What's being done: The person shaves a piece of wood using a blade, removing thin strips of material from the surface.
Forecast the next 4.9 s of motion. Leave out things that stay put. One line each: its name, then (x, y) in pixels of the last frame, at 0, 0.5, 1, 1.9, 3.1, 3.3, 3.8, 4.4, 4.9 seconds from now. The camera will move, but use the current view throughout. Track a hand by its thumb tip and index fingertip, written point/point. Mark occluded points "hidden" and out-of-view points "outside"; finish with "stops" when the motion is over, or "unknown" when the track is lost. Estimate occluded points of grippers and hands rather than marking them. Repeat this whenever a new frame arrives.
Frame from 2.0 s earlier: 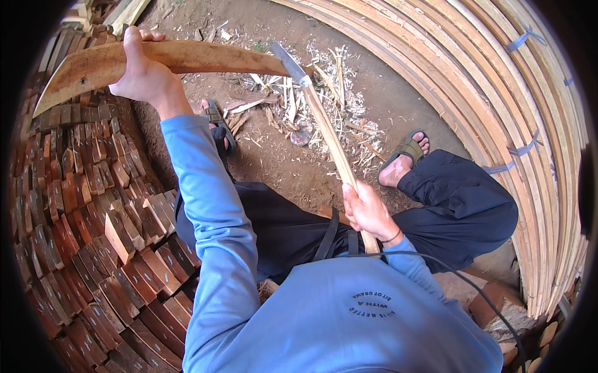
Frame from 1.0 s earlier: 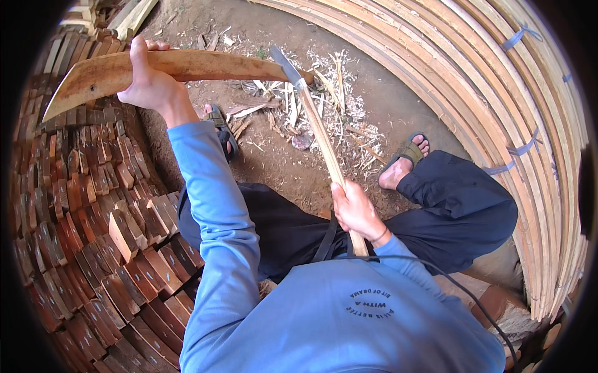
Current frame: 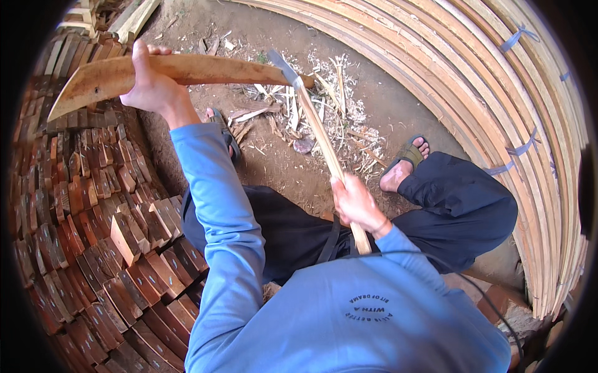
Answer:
curved wooden plank: (183, 69) (184, 67) (186, 69) (195, 66) (187, 75) (186, 78) (180, 71) (191, 66) (181, 81)
left hand: (139, 43)/(139, 46) (138, 44)/(134, 48) (138, 47)/(136, 51) (142, 43)/(142, 46) (128, 56)/(131, 60) (127, 63)/(129, 66) (131, 51)/(129, 56) (144, 42)/(141, 46) (127, 65)/(129, 69)
right hand: (332, 177)/(333, 189) (335, 177)/(335, 188) (330, 170)/(333, 183) (334, 177)/(336, 189) (336, 172)/(339, 185) (332, 171)/(336, 183) (330, 171)/(332, 181) (330, 164)/(333, 176) (328, 179)/(331, 190)

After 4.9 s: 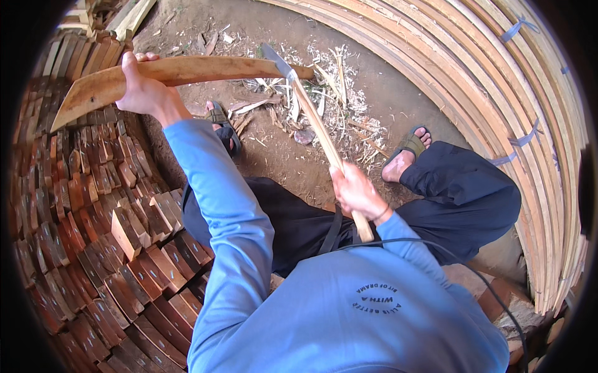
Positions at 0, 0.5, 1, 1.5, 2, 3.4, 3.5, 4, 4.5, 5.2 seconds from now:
curved wooden plank: (182, 69) (184, 75) (194, 103) (204, 109) (195, 95) (184, 76) (184, 82) (198, 156) (206, 147) (213, 136)
long wooden-handled serrated blade: (322, 133) (322, 121) (335, 125) (346, 119) (400, 112) (401, 63) (395, 67) (375, 70) (362, 82) (367, 90)
left hand: (128, 55)/(130, 59) (133, 66)/(137, 72) (141, 120)/(131, 114) (145, 139)/(133, 128) (117, 107)/(128, 103) (126, 72)/(128, 74) (127, 82)/(127, 81) (250, 155)/(196, 49) (264, 132)/(203, 46) (262, 129)/(226, 50)
right hand: (331, 168)/(334, 179) (330, 147)/(332, 155) (345, 138)/(338, 151) (360, 132)/(351, 142) (413, 150)/(406, 155) (449, 181)/(431, 174) (445, 183)/(429, 176) (449, 190)/(432, 186) (457, 207)/(440, 201) (454, 203)/(438, 200)

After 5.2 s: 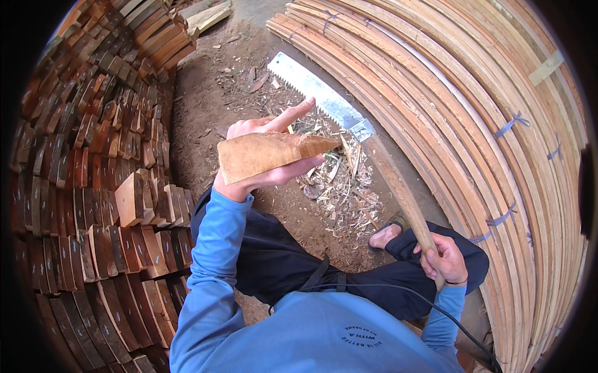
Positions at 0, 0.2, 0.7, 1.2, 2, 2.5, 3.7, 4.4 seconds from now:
curved wooden plank: (278, 152) (274, 147) (242, 117) (239, 137) (238, 138) (239, 132) (277, 73) (283, 76)
long wooden-handled serrated blade: (381, 160) (378, 160) (366, 190) (335, 199) (331, 202) (320, 191) (349, 182) (353, 186)
left hand: (314, 162)/(312, 99) (314, 156)/(307, 103) (199, 93)/(201, 94) (169, 130)/(175, 129) (168, 127)/(177, 127) (173, 115)/(183, 117) (286, 50)/(279, 51) (309, 68)/(296, 66)
right hand: (430, 250)/(417, 252) (427, 248)/(415, 251) (379, 235)/(376, 239) (344, 233)/(345, 239) (335, 229)/(338, 234) (319, 211)/(319, 218) (352, 207)/(347, 215) (352, 205)/(350, 212)

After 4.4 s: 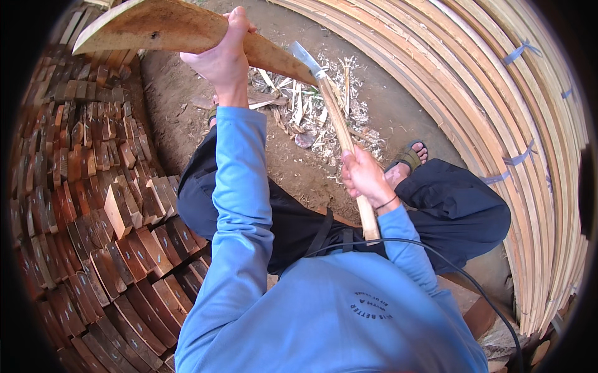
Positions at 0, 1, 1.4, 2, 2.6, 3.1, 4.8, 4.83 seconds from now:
curved wooden plank: (210, 32) (225, 6) outside (221, 6) (218, 15) stops
long wooden-handled serrated blade: (342, 131) (341, 128) (334, 121) (341, 139) (332, 125) (334, 136) (339, 128) (339, 131)
left hand: (239, 10)/(223, 14) outside outside outside outside outside outside/(212, 0) outside
right hand: (344, 153)/(344, 162) (342, 151)/(342, 158) (334, 144)/(335, 150) (342, 165)/(342, 170) (330, 150)/(331, 156) (335, 168)/(335, 174) (342, 159)/(342, 163) (342, 162)/(342, 166)

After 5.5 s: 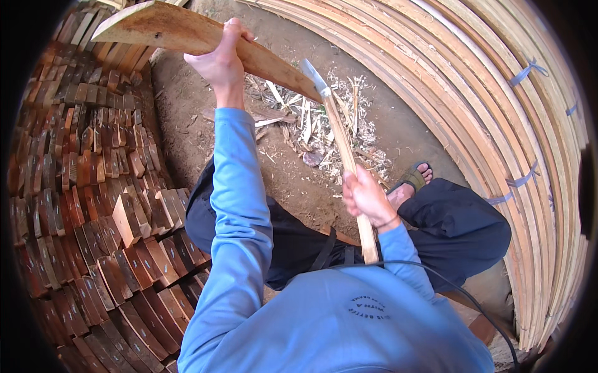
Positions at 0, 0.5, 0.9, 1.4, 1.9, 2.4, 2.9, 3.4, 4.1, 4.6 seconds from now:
curved wooden plank: (218, 42) (228, 42) (215, 89) (223, 117) (214, 94) (214, 74) (220, 62) (214, 72) (215, 106) (215, 97)
long wooden-handled serrated blade: (343, 149) (353, 157) (345, 160) (338, 168) (333, 167) (334, 164) (337, 154) (339, 155) (333, 159) (338, 156)
left hand: (232, 20)/(220, 24) (246, 23)/(241, 25) (237, 67)/(220, 68) (196, 114)/(181, 112) (181, 77)/(183, 80) (190, 48)/(184, 50) (209, 34)/(200, 34) (205, 48)/(206, 50) (180, 96)/(168, 97) (191, 82)/(180, 80)
right hand: (347, 179)/(346, 183) (353, 187)/(353, 192) (347, 184)/(347, 187) (342, 199)/(343, 204) (336, 193)/(336, 195) (337, 189)/(336, 192) (337, 181)/(335, 181) (338, 181)/(338, 182) (334, 185)/(334, 188) (338, 184)/(337, 183)

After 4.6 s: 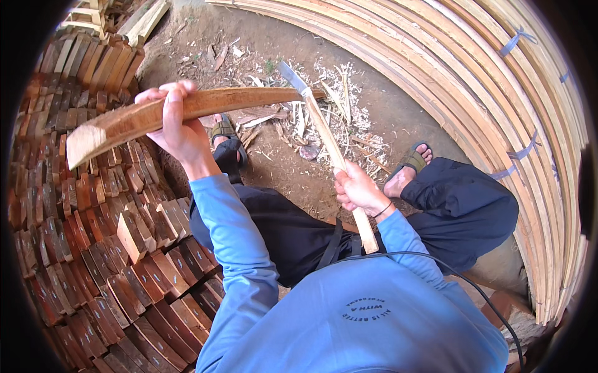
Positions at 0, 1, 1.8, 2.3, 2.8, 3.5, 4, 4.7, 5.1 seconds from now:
curved wooden plank: (196, 104) (192, 115) (197, 119) (194, 88) (203, 48) (196, 57) (201, 65) (187, 68) (201, 43)
long wooden-handled serrated blade: (332, 146) (338, 142) (326, 165) (335, 155) (345, 155) (341, 152) (344, 148) (346, 141) (349, 138)
left hand: (170, 93)/(159, 93) (150, 125)/(149, 116) (132, 124)/(140, 124) (148, 79)/(153, 68) (188, 17)/(188, 19) (176, 30)/(168, 33) (191, 33)/(177, 42) (181, 37)/(167, 44) (199, 17)/(185, 25)
right hand: (335, 174)/(334, 174) (345, 163)/(347, 165) (335, 191)/(336, 196) (340, 181)/(340, 186) (348, 177)/(348, 185) (340, 169)/(341, 176) (352, 167)/(342, 161) (359, 174)/(359, 180) (363, 175)/(364, 182)

